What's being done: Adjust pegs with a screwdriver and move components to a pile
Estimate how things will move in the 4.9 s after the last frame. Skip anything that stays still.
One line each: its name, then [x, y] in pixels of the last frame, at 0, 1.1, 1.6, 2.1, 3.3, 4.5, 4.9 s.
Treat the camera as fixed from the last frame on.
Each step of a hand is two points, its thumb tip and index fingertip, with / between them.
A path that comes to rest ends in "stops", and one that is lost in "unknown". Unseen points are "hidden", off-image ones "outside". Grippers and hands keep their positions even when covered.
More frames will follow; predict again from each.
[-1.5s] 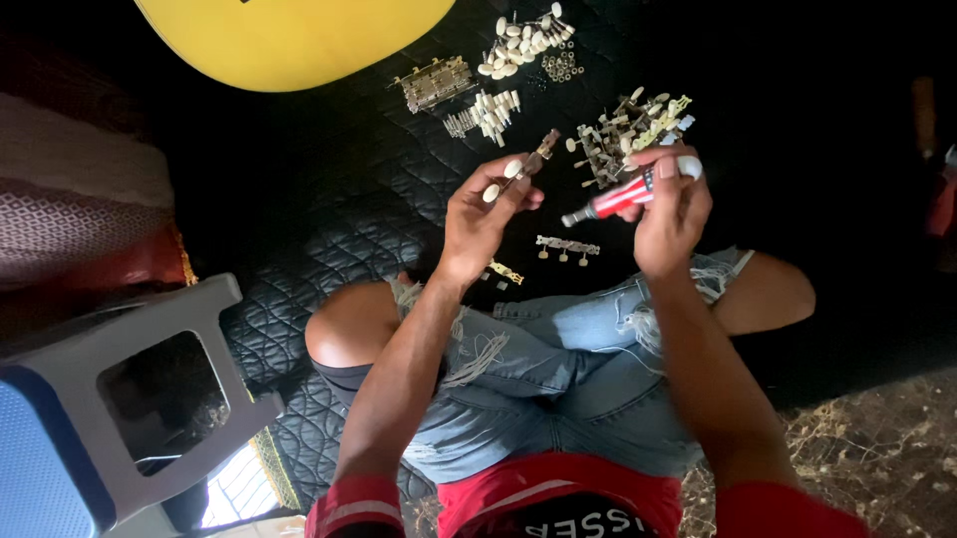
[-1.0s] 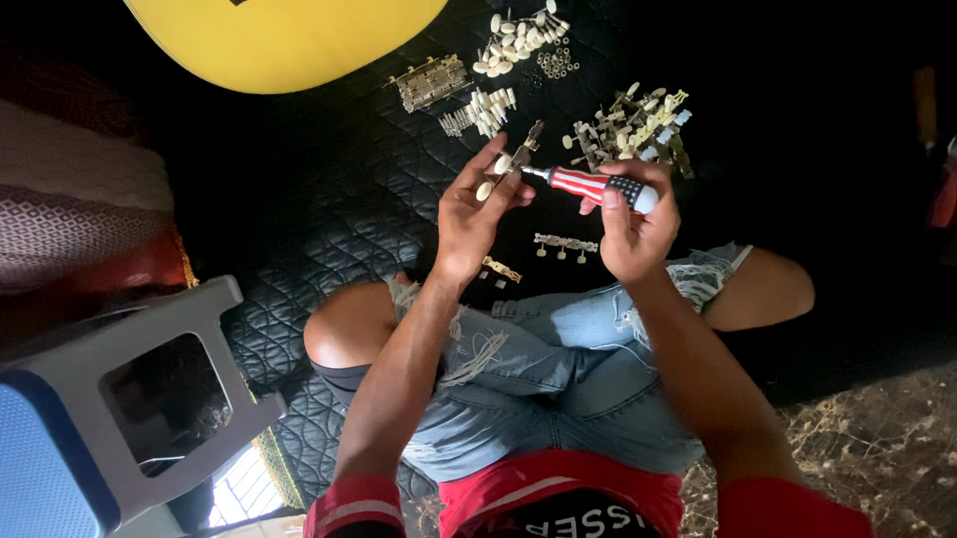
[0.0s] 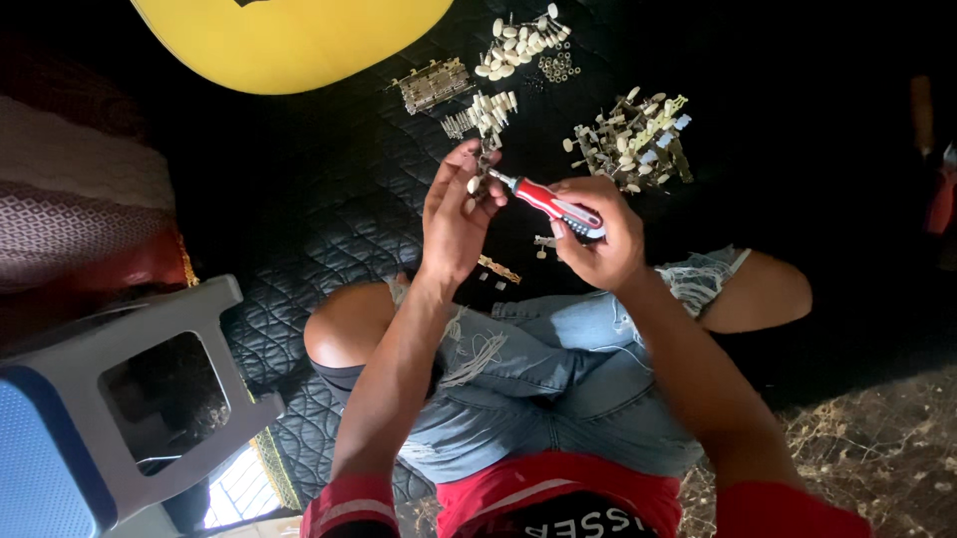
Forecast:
left hand: [466, 164]/[476, 146] [474, 172]/[485, 168] [477, 170]/[488, 165] [480, 172]/[492, 167] stops
right hand: [563, 219]/[563, 192] [555, 219]/[578, 191] [560, 217]/[582, 178] stops

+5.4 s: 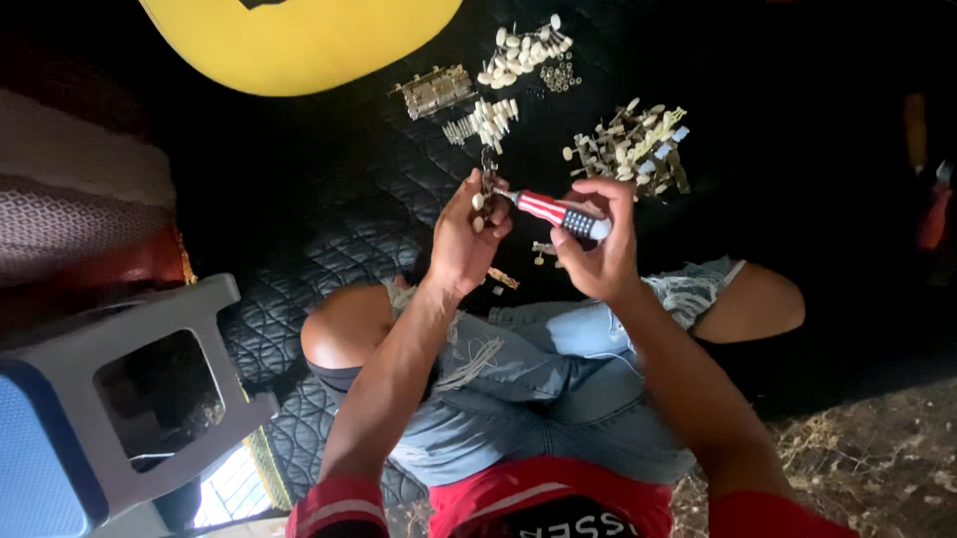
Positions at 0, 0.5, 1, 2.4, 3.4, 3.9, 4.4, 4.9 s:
stars-and-stripes screwdriver: [556, 214] [559, 213] [585, 217] [590, 203] [571, 223] [594, 209] [604, 204] [601, 215]
metal guitar tuner plate with pegs: [487, 187] [490, 188] [490, 191] [524, 202] [516, 196] [521, 200] [542, 234] [544, 260]
tuning peg with white oval button: [477, 200] [480, 202] [480, 204] [511, 217] [505, 210] [509, 214] [526, 241] [528, 260]
left hand: [475, 173]/[499, 179] [479, 175]/[503, 181] [477, 174]/[498, 183] [509, 190]/[528, 199] [504, 184]/[522, 192] [509, 189]/[528, 197] [534, 204]/[554, 225] [552, 220]/[558, 251]
right hand: [555, 229]/[577, 190] [562, 221]/[579, 194] [600, 214]/[605, 199] [552, 213]/[567, 197] [539, 205]/[549, 201] [561, 202]/[574, 193] [567, 210]/[571, 196] [563, 232]/[562, 211]

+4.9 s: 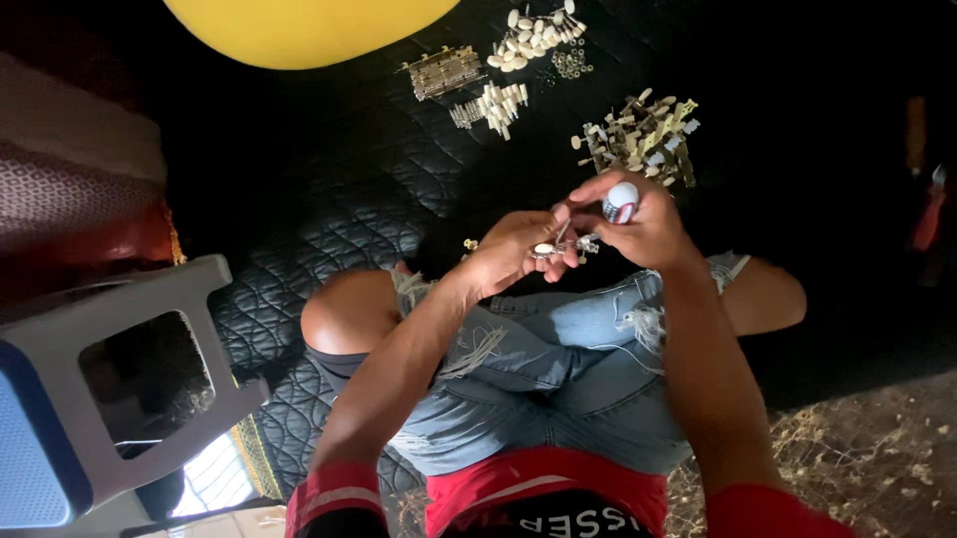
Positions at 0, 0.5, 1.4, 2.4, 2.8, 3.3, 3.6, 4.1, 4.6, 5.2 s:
stars-and-stripes screwdriver: [619, 205] [631, 199] [626, 169] [505, 75] [595, 30] [611, 91] [638, 164] [546, 220] [542, 218] [550, 214]
metal guitar tuner plate with pegs: [559, 248] [556, 250] [559, 227] [554, 224] [550, 224] [534, 183] [519, 170] [522, 171] [527, 174] [541, 176]
tuning peg with white oval button: [543, 248] [541, 249] [545, 230] [538, 229] [536, 229] [519, 188] [506, 175] [510, 184] [519, 186] [534, 183]
left hand: [569, 208]/[573, 240] [563, 210]/[575, 243] [547, 191]/[567, 224] [542, 186]/[563, 225] [540, 186]/[565, 221] [504, 150]/[553, 170] [496, 152]/[538, 145] [506, 174]/[527, 147] [516, 179]/[536, 151] [527, 184]/[546, 154]
right hand: [579, 221]/[580, 199] [589, 229]/[591, 198] [588, 198]/[588, 170] [480, 90]/[490, 76] [569, 49]/[576, 30] [573, 86]/[583, 83] [586, 147]/[605, 135] [519, 195]/[513, 188] [517, 202]/[515, 184] [536, 205]/[534, 175]

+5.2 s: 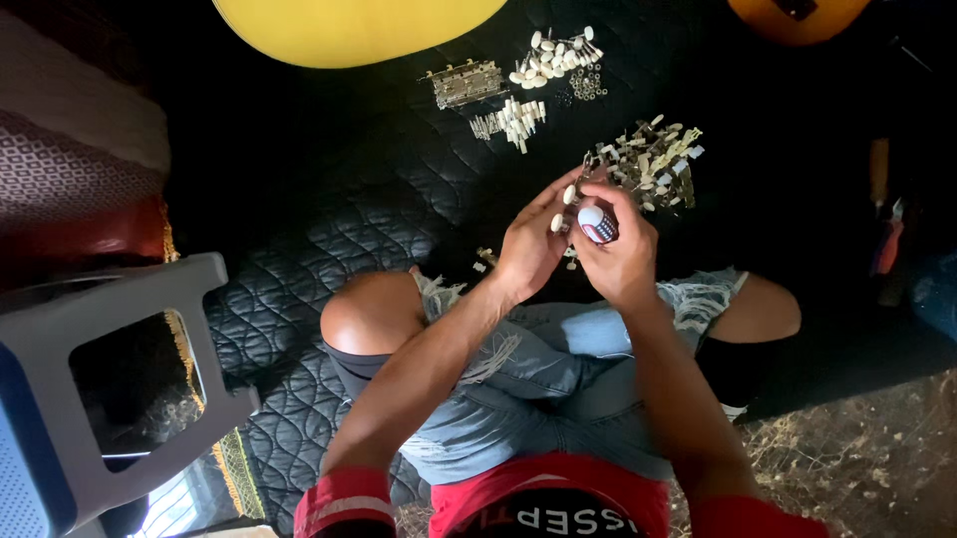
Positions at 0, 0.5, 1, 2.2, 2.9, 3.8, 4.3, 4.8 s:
stars-and-stripes screwdriver: [595, 224] [619, 144] [589, 85] [626, 212] [650, 190] [640, 192] [629, 204] [657, 159]
metal guitar tuner plate with pegs: [577, 188] [505, 157] [476, 139] [557, 179] [591, 195] [594, 218] [581, 186] [556, 181]
tuning peg with white oval button: [570, 194] [493, 155] [462, 135] [538, 184] [578, 192] [578, 190] [579, 189] [610, 141]
left hand: [564, 196]/[583, 168] [485, 156]/[498, 131] [451, 139]/[455, 111] [531, 160]/[561, 156] [573, 182]/[594, 176] [596, 203]/[607, 204] [571, 189]/[578, 182] [549, 170]/[554, 164]
right hand: [579, 215]/[584, 186] [592, 146]/[608, 123] [570, 92]/[585, 72] [642, 174]/[613, 178] [626, 187]/[623, 171] [609, 183]/[610, 187] [597, 203]/[601, 196] [623, 154]/[626, 149]

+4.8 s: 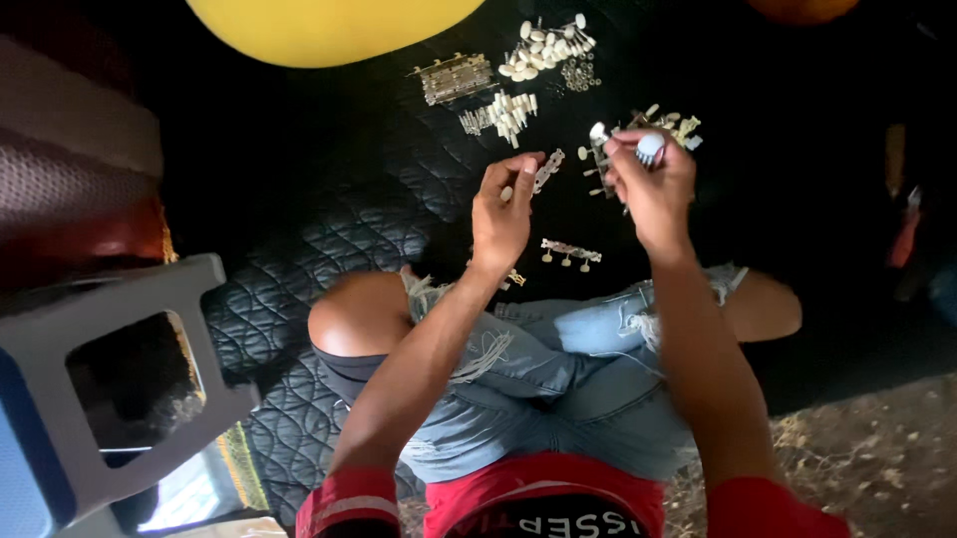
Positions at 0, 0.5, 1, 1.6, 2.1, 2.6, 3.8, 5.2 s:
stars-and-stripes screwdriver: [648, 151] [567, 53] [580, 114] [627, 192] [626, 188] [642, 192] [652, 172] [608, 197]
metal guitar tuner plate with pegs: [541, 176] [476, 154] [479, 157] [578, 194] [586, 199] [599, 168] [575, 161] [547, 170]
tuning peg with white oval button: [598, 133] [548, 51] hidden hidden hidden hidden hidden hidden
left hand: [533, 166]/[539, 159] [456, 139]/[464, 125] [460, 126]/[477, 118] [576, 193]/[580, 171] [575, 200]/[578, 168] [550, 174]/[579, 161] [540, 168]/[549, 151] [552, 181]/[539, 131]
right hand: [611, 147]/[616, 141] [546, 54]/[545, 57] [551, 116]/[554, 107] [600, 179]/[599, 174] [597, 178]/[601, 164] [634, 155]/[635, 146] [682, 164]/[649, 159] [610, 202]/[621, 181]

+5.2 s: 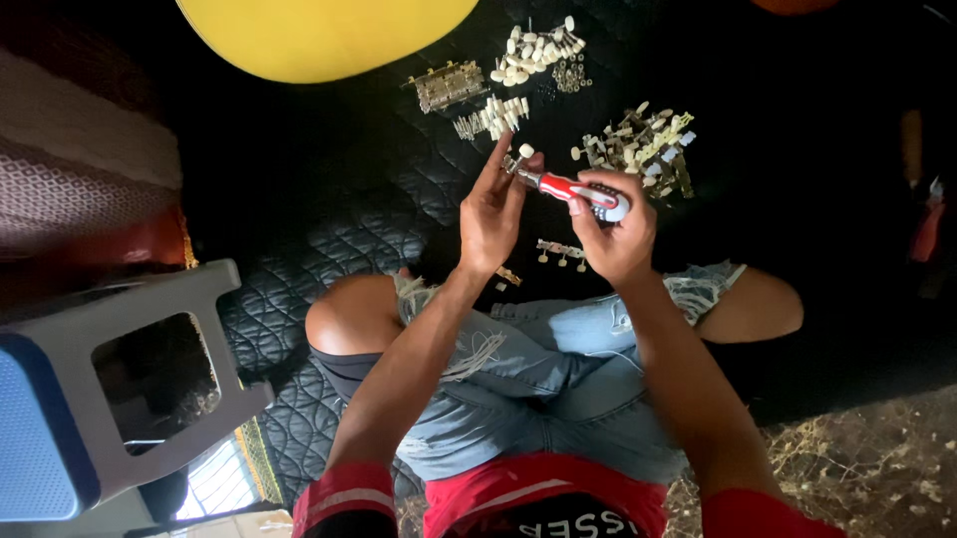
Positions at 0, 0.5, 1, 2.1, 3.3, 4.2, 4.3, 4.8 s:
left hand: [524, 179]/[507, 131] [506, 170]/[503, 130] [507, 177]/[507, 147] [523, 182]/[516, 150] stops
right hand: [578, 198]/[587, 177] [575, 197]/[589, 169] [572, 200]/[578, 179] [593, 188]/[605, 163] [587, 188]/[605, 156] [577, 198]/[613, 164] stops

